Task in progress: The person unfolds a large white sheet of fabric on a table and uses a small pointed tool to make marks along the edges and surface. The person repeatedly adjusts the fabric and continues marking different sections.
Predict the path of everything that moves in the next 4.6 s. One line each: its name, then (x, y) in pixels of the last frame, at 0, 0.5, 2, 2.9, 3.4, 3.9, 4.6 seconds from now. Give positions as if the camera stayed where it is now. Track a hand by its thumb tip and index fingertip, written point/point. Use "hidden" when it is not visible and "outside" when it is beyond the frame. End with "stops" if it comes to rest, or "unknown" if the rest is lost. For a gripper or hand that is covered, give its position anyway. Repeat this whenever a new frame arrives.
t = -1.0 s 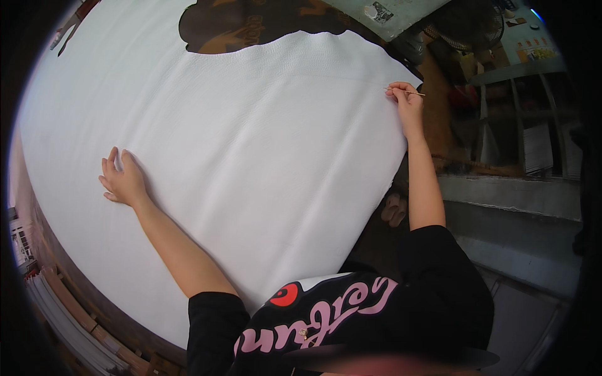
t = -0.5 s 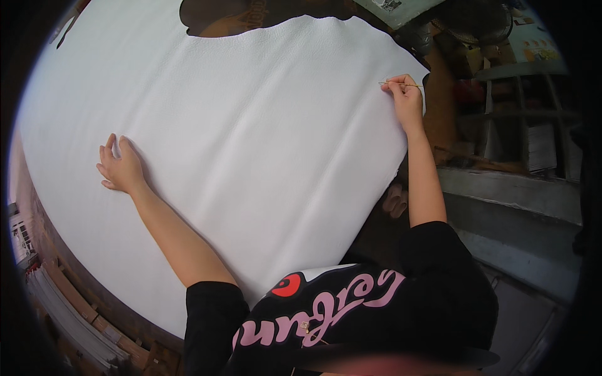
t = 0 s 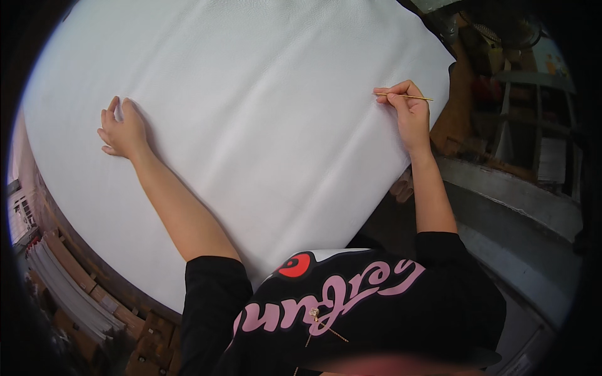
thin gold marking pen: (404, 96) (404, 115) (417, 111) (288, 38) (282, 20) (259, 51) (246, 49)
left hand: (126, 101)/(117, 99) (124, 101)/(116, 99) (126, 101)/(117, 100) (129, 101)/(120, 98) (130, 100)/(121, 97) (120, 108)/(115, 100) (299, 291)/(316, 280)
right hand: (391, 91)/(388, 95) (397, 109)/(397, 111) (407, 103)/(401, 98) (275, 40)/(263, 44) (275, 17)/(261, 20) (253, 44)/(235, 58) (239, 47)/(227, 53)

